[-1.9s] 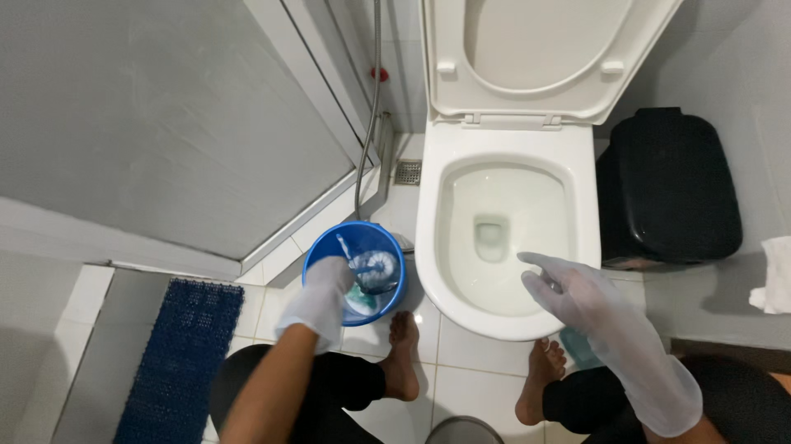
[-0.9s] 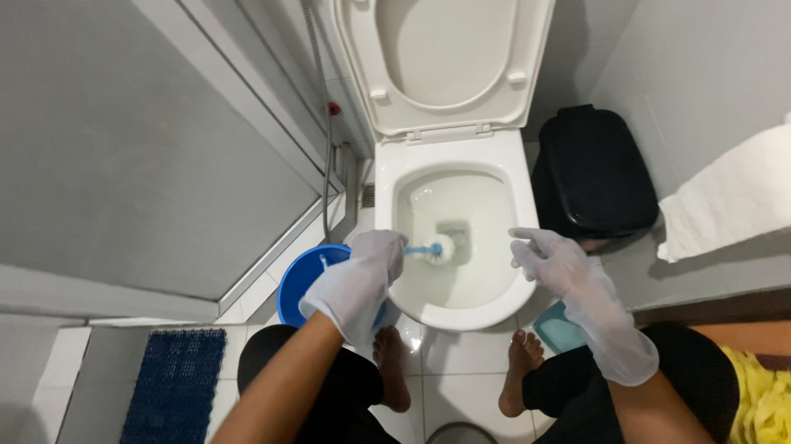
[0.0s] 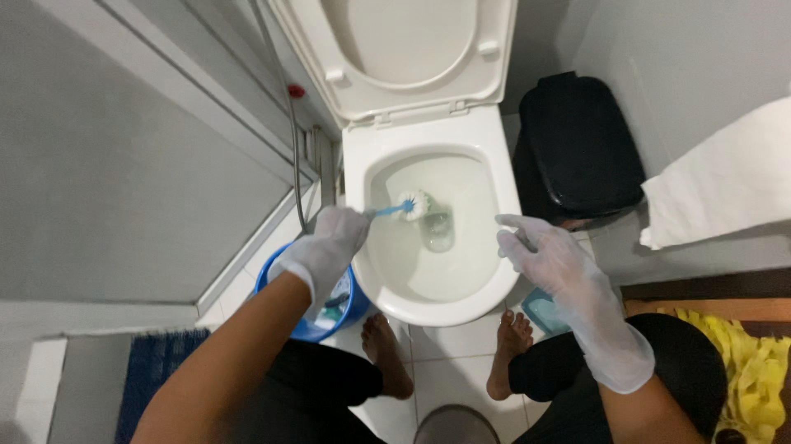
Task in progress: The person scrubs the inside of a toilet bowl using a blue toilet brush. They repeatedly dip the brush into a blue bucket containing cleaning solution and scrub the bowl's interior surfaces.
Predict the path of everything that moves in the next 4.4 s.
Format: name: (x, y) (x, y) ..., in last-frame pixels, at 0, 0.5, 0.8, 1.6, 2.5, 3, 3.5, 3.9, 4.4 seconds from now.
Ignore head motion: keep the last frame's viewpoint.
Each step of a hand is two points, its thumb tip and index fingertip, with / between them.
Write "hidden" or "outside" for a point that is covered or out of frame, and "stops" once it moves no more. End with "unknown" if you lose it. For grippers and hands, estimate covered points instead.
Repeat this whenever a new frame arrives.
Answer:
blue toilet brush with white bristles: (391, 210) (403, 242) (427, 243) (473, 250) (450, 242) (484, 267) (437, 273) (433, 254) (431, 282)
left hand: (361, 227)/(353, 237) (392, 273)/(391, 273) (432, 274)/(431, 262) (364, 228)/(347, 202) stops
right hand: (499, 234)/(500, 221) (447, 262)/(452, 252) (412, 264)/(423, 261) (497, 262)/(493, 256) (481, 248)/(491, 258) (517, 273)/(512, 264) (454, 339)/(451, 314) (438, 295)/(456, 283) (470, 298)/(470, 286)

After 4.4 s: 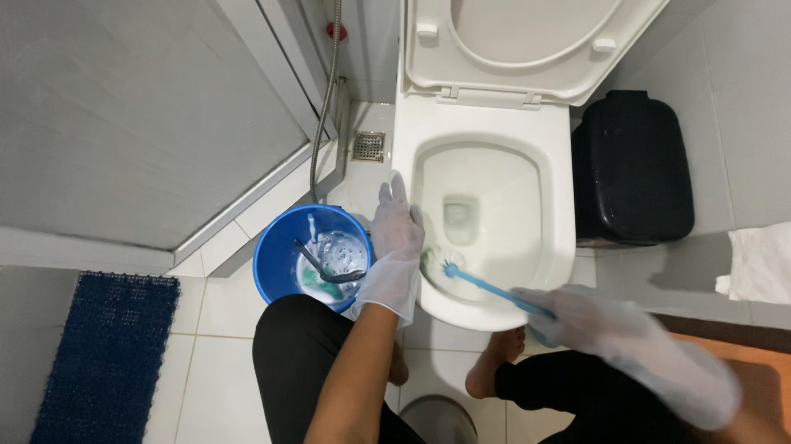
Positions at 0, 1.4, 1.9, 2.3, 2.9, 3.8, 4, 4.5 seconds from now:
blue toilet brush with white bristles: (484, 286) (463, 201) (474, 279) (526, 267) (486, 193) (473, 253) (468, 216) (465, 240)
left hand: (412, 209)/(395, 177) (400, 195)/(390, 176) stops
right hand: (532, 312)/(525, 298) (492, 253)/(479, 212) (530, 320)/(520, 303) (558, 279)/(576, 296) (518, 221)/(519, 224) (525, 282)/(516, 260) (497, 248)/(503, 239) (498, 277)/(517, 286)

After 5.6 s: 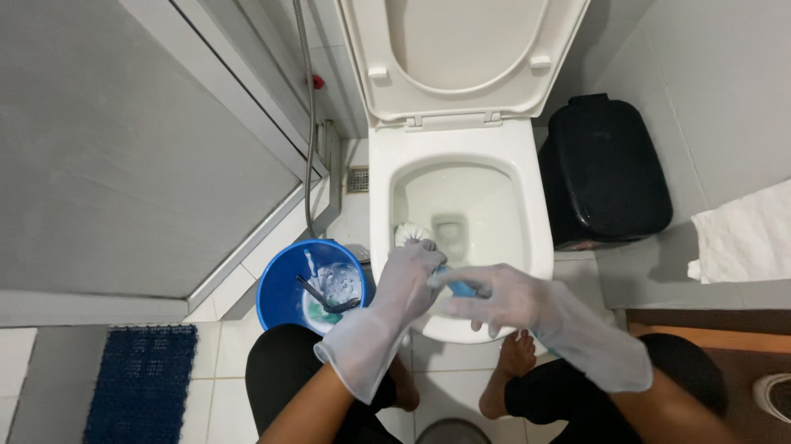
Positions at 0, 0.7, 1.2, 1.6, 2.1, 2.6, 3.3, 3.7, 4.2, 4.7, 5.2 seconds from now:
blue toilet brush with white bristles: (430, 259) (434, 281) (434, 281) (462, 256) (433, 211) (409, 241) (393, 192) (401, 230) (392, 234) (394, 190) (397, 272)
left hand: (442, 275)/(439, 273) (379, 287)/(388, 285) (465, 276)/(460, 264) (468, 296)/(458, 296) (388, 217)/(388, 230) (363, 243)/(360, 252) (353, 192)/(353, 200) (356, 236)/(354, 242) (331, 242)/(331, 238) (344, 195)/(349, 202) (313, 287)/(324, 285)
right hand: (438, 302)/(434, 277) (529, 240)/(527, 229) (527, 236)/(527, 227) (528, 231)/(531, 221) (533, 227)/(537, 222) (533, 230)/(539, 222) (533, 228)/(538, 219) (532, 226)/(538, 218) (553, 257)/(532, 227) (536, 241)/(536, 223) (532, 237)/(533, 224)

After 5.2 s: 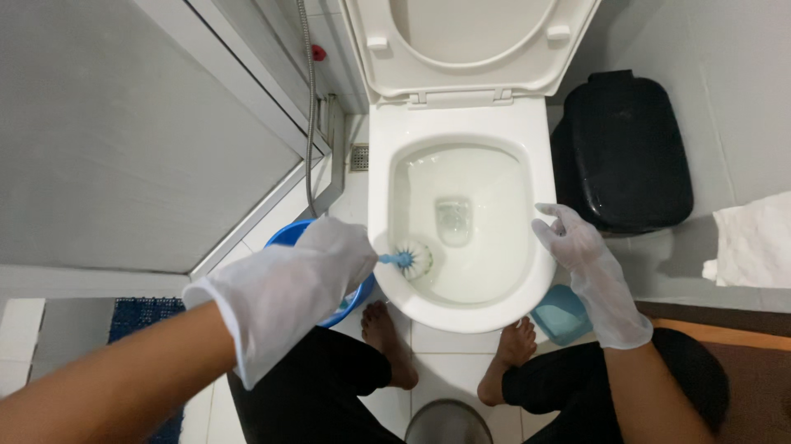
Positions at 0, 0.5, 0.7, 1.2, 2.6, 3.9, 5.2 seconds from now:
blue toilet brush with white bristles: (388, 259) (383, 188) (384, 170) (394, 246) (402, 240) (404, 255) (409, 266)
left hand: (300, 272)/(313, 269) (344, 194)/(355, 199) (345, 176)/(358, 175) (335, 221)/(341, 232) (346, 234)/(357, 228) (359, 245)/(359, 249) (326, 243)/(351, 242)
right hand: (539, 223)/(541, 209) (532, 217)/(545, 206) (533, 215)/(546, 204) (533, 218)/(542, 207) (530, 228)/(535, 210) (527, 224)/(532, 209) (546, 256)/(526, 227)

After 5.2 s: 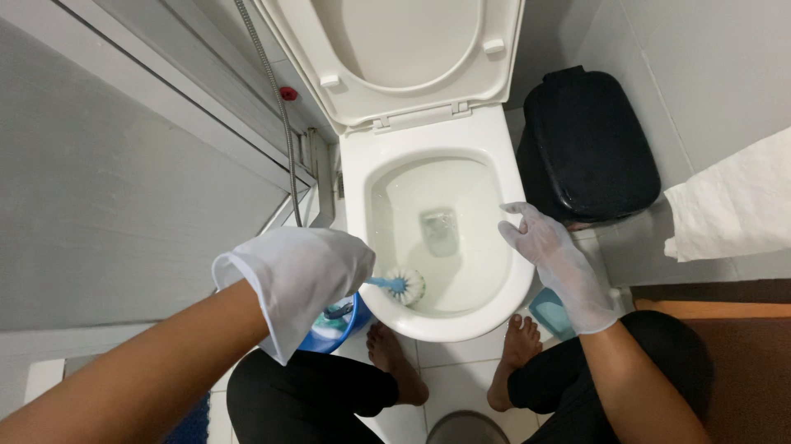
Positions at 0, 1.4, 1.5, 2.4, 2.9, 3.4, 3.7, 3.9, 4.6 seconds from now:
blue toilet brush with white bristles: (381, 282) (376, 292) (360, 275) (359, 234) (387, 338) (458, 344) (474, 307) (475, 302) (413, 285)
left hand: (298, 272)/(325, 267) (298, 311)/(302, 321) (267, 335)/(305, 321) (330, 239)/(340, 244) (379, 361)/(382, 361) (379, 320)/(387, 317) (362, 233)/(351, 224) (360, 233)/(350, 227) (370, 231)/(346, 224)
right hand: (531, 254)/(508, 228) (502, 225)/(506, 209) (501, 225)/(506, 210) (506, 225)/(511, 211) (413, 369)/(391, 320) (455, 362)/(453, 341) (471, 296)/(469, 294) (476, 273)/(474, 292) (440, 242)/(423, 266)

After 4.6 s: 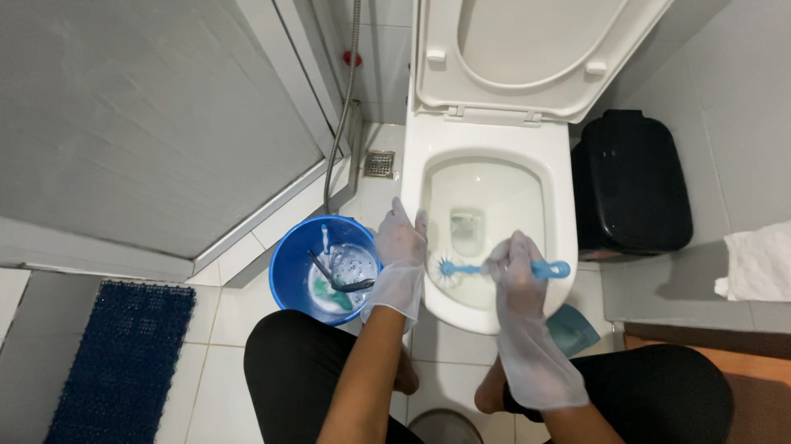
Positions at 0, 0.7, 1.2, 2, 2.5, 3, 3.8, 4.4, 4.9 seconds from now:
blue toilet brush with white bristles: (484, 269) (506, 307) (502, 305) (482, 287) (553, 304) (479, 299) (564, 232) (579, 275) (561, 324)
right hand: (522, 234)/(501, 253) (524, 275)/(506, 293) (533, 280)/(530, 301) (519, 270)/(498, 282) (580, 283)/(572, 313) (509, 281)/(496, 305) (574, 188)/(565, 211) (635, 284)/(596, 277) (611, 362)/(565, 362)

